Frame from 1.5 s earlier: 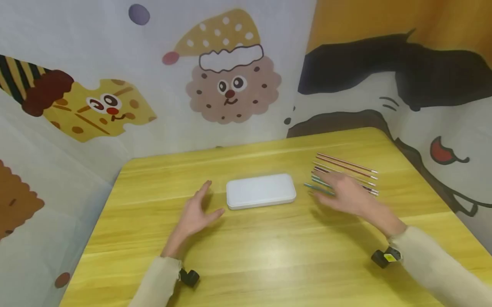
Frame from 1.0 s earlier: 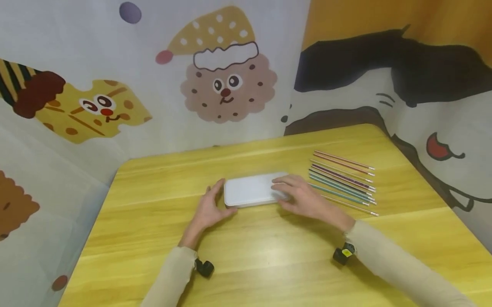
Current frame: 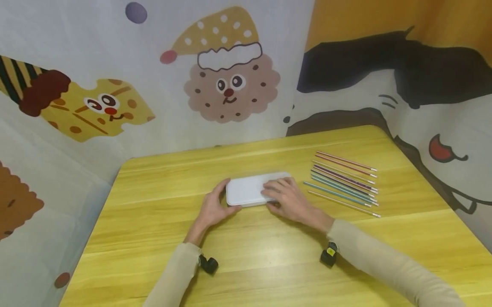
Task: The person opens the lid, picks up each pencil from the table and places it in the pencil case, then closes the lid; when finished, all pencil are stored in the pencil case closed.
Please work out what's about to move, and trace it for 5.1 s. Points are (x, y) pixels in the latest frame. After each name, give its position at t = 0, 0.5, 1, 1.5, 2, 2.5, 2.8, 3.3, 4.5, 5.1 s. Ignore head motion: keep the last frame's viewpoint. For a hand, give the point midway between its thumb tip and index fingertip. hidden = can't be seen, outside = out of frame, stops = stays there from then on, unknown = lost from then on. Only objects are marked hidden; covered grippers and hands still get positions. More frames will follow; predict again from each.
white pencil case: (259, 189) (259, 189) (258, 190) (259, 190) (259, 185) (259, 180) stops
right hand: (266, 201) (265, 199) (264, 192) (276, 178) (284, 161) (285, 147) (284, 145) (284, 145) (348, 196) (354, 208)

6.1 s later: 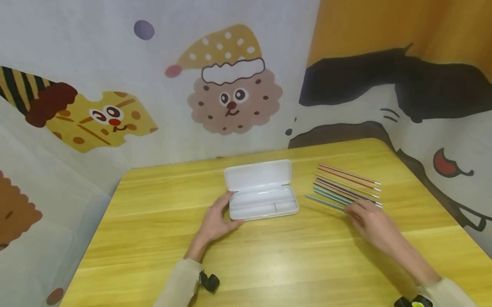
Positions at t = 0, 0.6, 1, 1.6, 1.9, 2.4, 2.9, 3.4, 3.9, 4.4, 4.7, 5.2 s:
yellow pencil: (327, 209) (294, 199) (278, 199) (265, 200) (261, 201) (260, 202) (259, 203) hidden hidden hidden hidden hidden
teal pencil: (334, 206) (334, 206) (334, 206) (334, 206) (334, 206) (334, 206) (334, 206) (334, 206) (334, 206) (340, 216) (341, 215) (324, 205)
right hand: (349, 216) (315, 202) (296, 199) (279, 200) (274, 201) (272, 203) (277, 198) (339, 205) (361, 217) (359, 219) (359, 218) (347, 207)

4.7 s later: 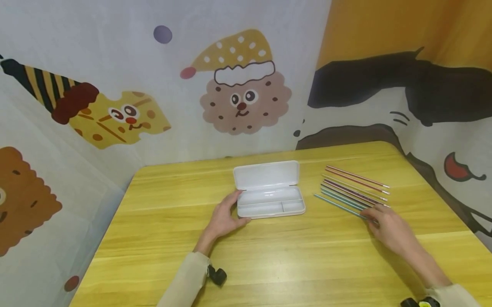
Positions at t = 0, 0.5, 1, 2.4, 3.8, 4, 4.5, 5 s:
teal pencil: (346, 209) (330, 200) (298, 196) (270, 202) stops
right hand: (366, 220) (354, 208) (320, 198) (290, 198) (374, 214) stops

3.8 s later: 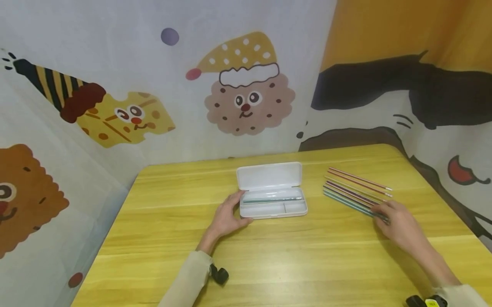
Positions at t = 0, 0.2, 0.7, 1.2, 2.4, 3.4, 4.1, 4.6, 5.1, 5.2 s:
teal pencil: (355, 208) (355, 208) (355, 208) (354, 207) (312, 195) (274, 199) (272, 202) (272, 200) stops
right hand: (376, 216) (377, 218) (377, 218) (376, 218) (334, 202) (298, 198) (291, 200) (293, 200) (298, 198) (304, 197)

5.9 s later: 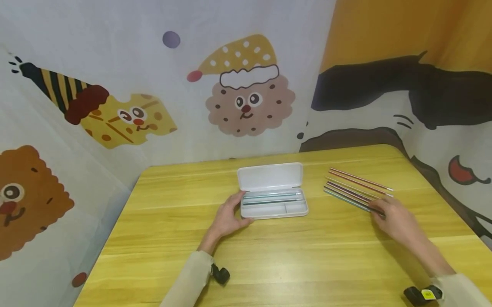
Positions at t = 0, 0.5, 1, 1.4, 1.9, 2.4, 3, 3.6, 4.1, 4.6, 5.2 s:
teal pencil: (355, 204) (356, 204) (354, 204) (334, 196) (307, 192) (279, 195) (272, 196) stops
right hand: (374, 212) (375, 214) (371, 212) (356, 204) (330, 196) (305, 196) (292, 197) (289, 199) (333, 197) (372, 209) (372, 209)

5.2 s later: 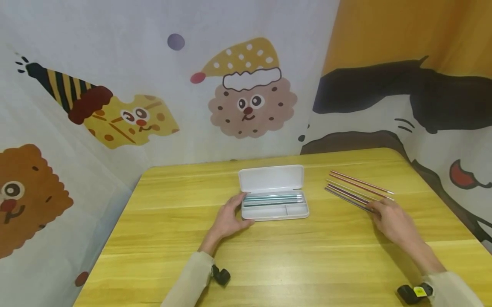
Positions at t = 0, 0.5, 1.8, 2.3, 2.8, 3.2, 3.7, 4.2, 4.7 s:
dark blue pencil: (355, 203) (349, 201) (297, 195) (276, 197) (273, 199) stops
right hand: (373, 212) (369, 209) (318, 198) (303, 198) (292, 199) (289, 200) (307, 196) (364, 204) (376, 210)

